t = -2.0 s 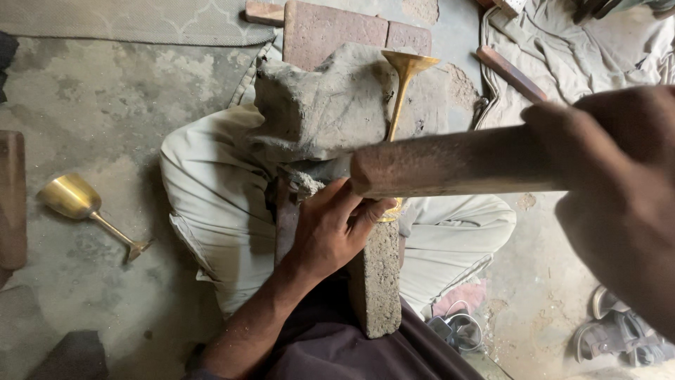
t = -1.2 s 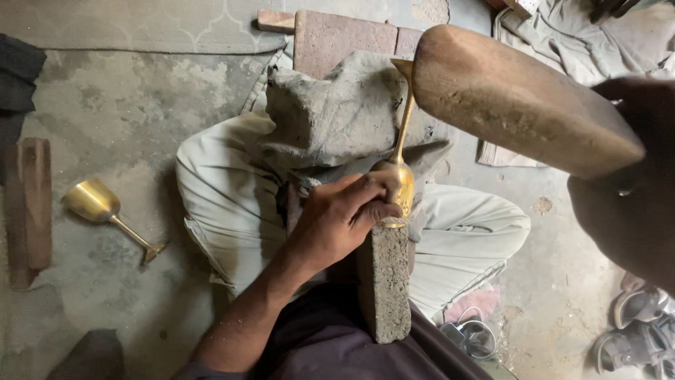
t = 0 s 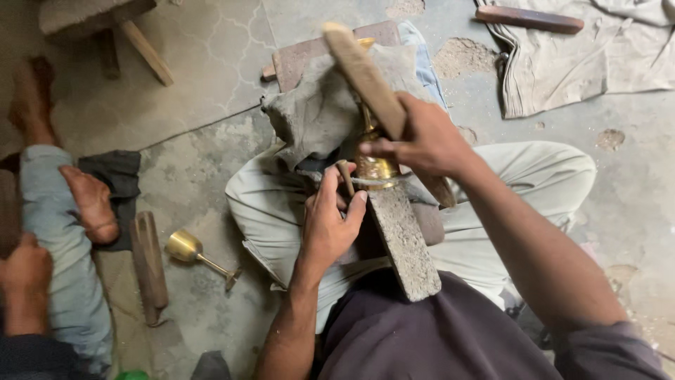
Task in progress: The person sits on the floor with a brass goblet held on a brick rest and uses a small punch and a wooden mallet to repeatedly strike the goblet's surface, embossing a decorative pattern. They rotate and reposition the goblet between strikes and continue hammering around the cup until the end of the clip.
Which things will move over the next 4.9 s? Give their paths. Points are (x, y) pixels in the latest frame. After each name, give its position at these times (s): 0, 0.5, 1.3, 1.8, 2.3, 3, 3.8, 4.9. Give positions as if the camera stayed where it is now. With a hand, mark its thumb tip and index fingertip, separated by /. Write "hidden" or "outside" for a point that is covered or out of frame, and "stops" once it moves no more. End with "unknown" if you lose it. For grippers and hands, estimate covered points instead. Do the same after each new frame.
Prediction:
wooden mallet: (388, 111) (455, 155) (559, 176) (530, 220) (517, 237) (614, 181) (528, 220) (518, 219)
small metal punch: (347, 182) (322, 165) (396, 175) (410, 190) (400, 197) (394, 178) (401, 199) (393, 194)
embossed brass goblet: (371, 127) (363, 113) stops
left hand: (364, 192)/(352, 164) (338, 172)/(329, 162) (393, 194)/(402, 165) (395, 202)/(417, 182) (388, 203)/(407, 197) (388, 187)/(405, 169) (388, 207)/(407, 191) (389, 202)/(404, 184)
right hand: (359, 153)/(384, 114) (435, 183)/(461, 159) (542, 209)/(576, 167) (534, 239)/(558, 214) (535, 233)/(538, 218) (558, 202)/(582, 176) (531, 218)/(553, 189) (554, 235)/(551, 195)

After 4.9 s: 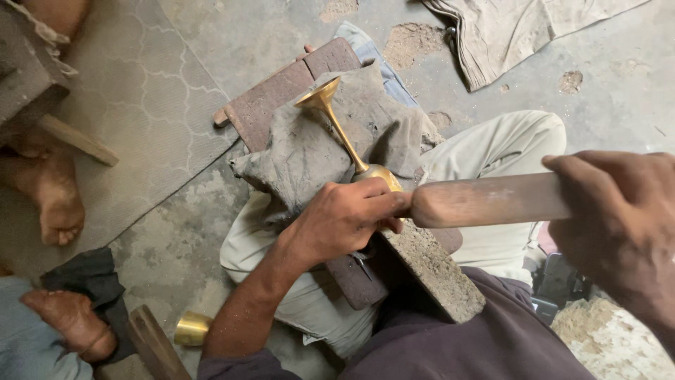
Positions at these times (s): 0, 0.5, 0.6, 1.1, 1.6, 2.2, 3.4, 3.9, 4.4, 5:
wooden mallet: (533, 198) (596, 141) (621, 104) (592, 155) (627, 131) (508, 111) (489, 14) (501, 20) (500, 69) (543, 47)
small metal punch: (401, 212) (390, 199) (388, 199) (393, 211) (369, 194) (387, 187) (386, 150) (399, 146) (412, 147) (429, 142)
left hand: (398, 220)/(409, 199) (392, 207)/(397, 193) (389, 207)/(397, 188) (385, 213)/(405, 195) (392, 202)/(374, 191) (407, 200)/(390, 183) (410, 166)/(385, 140) (412, 164)/(391, 137) (418, 167)/(403, 143) (427, 164)/(423, 132)
right hand: (572, 203)/(560, 168) (574, 155)/(573, 137) (565, 153)/(564, 121) (547, 188)/(556, 138) (605, 168)/(618, 141) (561, 102)/(541, 84) (523, 14)/(495, 8) (543, 43)/(522, 7) (550, 53)/(531, 32) (556, 82)/(575, 98)

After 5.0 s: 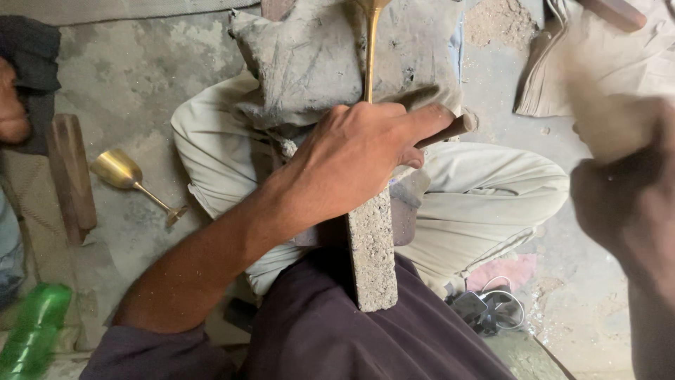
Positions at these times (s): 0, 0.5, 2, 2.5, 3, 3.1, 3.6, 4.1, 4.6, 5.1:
wooden mallet: (603, 111) (593, 141) (592, 187) (672, 197) (664, 222) (618, 199) outside (564, 179) (463, 89) (597, 80)
small metal punch: (441, 132) (446, 141) (461, 169) (465, 173) (460, 176) (457, 177) (440, 171) (357, 138) (309, 138) (404, 123)
embossed brass goblet: (368, 91) (368, 91) (368, 91) (368, 91) (368, 91) (368, 91) (368, 91) (368, 91) (366, 106) (370, 96)
left hand: (424, 152)/(443, 118) (427, 156)/(453, 121) (436, 180)/(464, 156) (437, 170)/(474, 152) (437, 178)/(467, 159) (436, 161)/(464, 157) (433, 187)/(459, 154) (382, 153)/(378, 142) (333, 151)/(324, 136) (414, 155)/(409, 105)
right hand: (586, 153)/(588, 178) (593, 154)/(591, 154) (598, 207)/(623, 197) (604, 206)/(640, 192) (610, 214)/(629, 206) (622, 211)/(630, 213) (607, 235)/(642, 227) (533, 225)/(591, 203) (402, 152)/(443, 125) (551, 171)/(616, 101)

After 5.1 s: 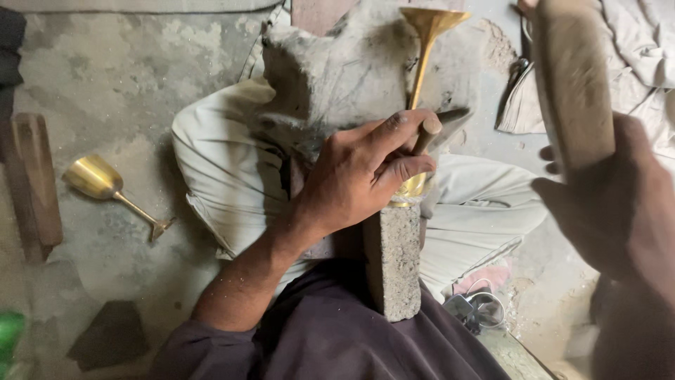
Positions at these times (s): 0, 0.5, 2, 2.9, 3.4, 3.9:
wooden mallet: (578, 106) (619, 74) (513, 111) (509, 137) (545, 160) (516, 167)
small metal punch: (424, 139) (422, 131) (376, 149) hidden hidden hidden
left hand: (430, 169)/(431, 122) (432, 157)/(428, 116) (403, 162)/(387, 151) (385, 173)/(376, 155) (375, 174)/(367, 151) (376, 180)/(366, 156)
right hand: (539, 183)/(592, 124) (652, 111)/(639, 68) (588, 111)/(561, 67) (572, 132)/(548, 89) (553, 150)/(537, 122) (562, 162)/(552, 118)

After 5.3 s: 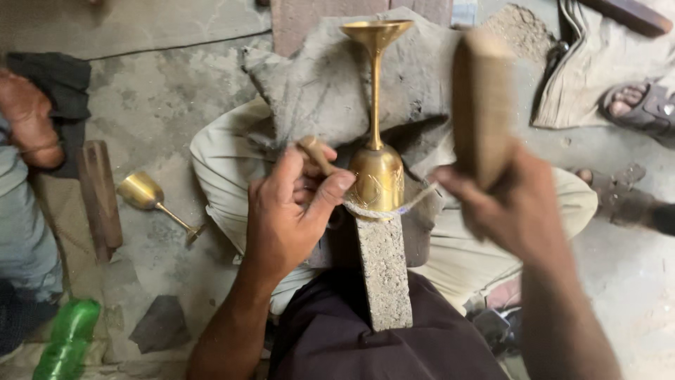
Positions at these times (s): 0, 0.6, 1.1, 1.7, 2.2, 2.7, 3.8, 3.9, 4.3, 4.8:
wooden mallet: (483, 121) (592, 98) (581, 91) (517, 174) (544, 221) (499, 228) (493, 148) (471, 152) (491, 179) (507, 223)
small metal punch: (321, 161) (363, 171) (369, 169) (395, 179) (420, 199) (394, 170) hidden hidden hidden hidden
left hand: (345, 176)/(331, 155) (389, 182)/(371, 158) (392, 187)/(380, 162) (395, 203)/(392, 176) (387, 202)/(429, 181) (398, 189)/(409, 163) (371, 191)/(354, 183) (354, 194)/(345, 181) (358, 203)/(346, 195) (372, 195)/(359, 186)
right hand: (442, 178)/(465, 167) (538, 162)/(601, 97) (591, 140)/(570, 100) (562, 190)/(552, 160) (519, 235)/(543, 210) (523, 258)/(531, 229) (574, 137)/(577, 80) (569, 159)/(562, 102) (580, 156)/(552, 107) (570, 208)/(577, 154)

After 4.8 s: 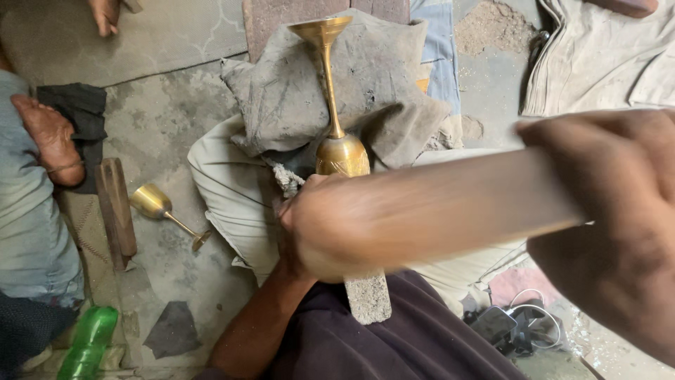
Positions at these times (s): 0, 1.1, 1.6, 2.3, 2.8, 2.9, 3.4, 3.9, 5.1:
wooden mallet: (475, 203) (528, 104) (541, 220) (582, 238) (616, 187) (610, 172) (531, 135) (520, 110) (659, 208)
small metal punch: hidden (377, 161) (436, 191) (444, 179) (442, 176) (439, 171) hidden hidden (447, 184)
left hand: (361, 192)/(347, 184) (389, 183)/(386, 144) (409, 181)/(441, 173) (413, 168)/(454, 155) (409, 163)/(441, 158) (408, 168)/(430, 158) (375, 187)/(373, 159) (382, 177)/(371, 151) (414, 164)/(456, 166)
right hand: (537, 185)/(528, 127) (553, 119)/(560, 88) (505, 234)/(528, 213) (525, 260)/(573, 239) (567, 214)/(589, 189) (600, 203)/(607, 179) (606, 140)/(604, 109) (610, 148)/(618, 117) (592, 218)/(665, 195)

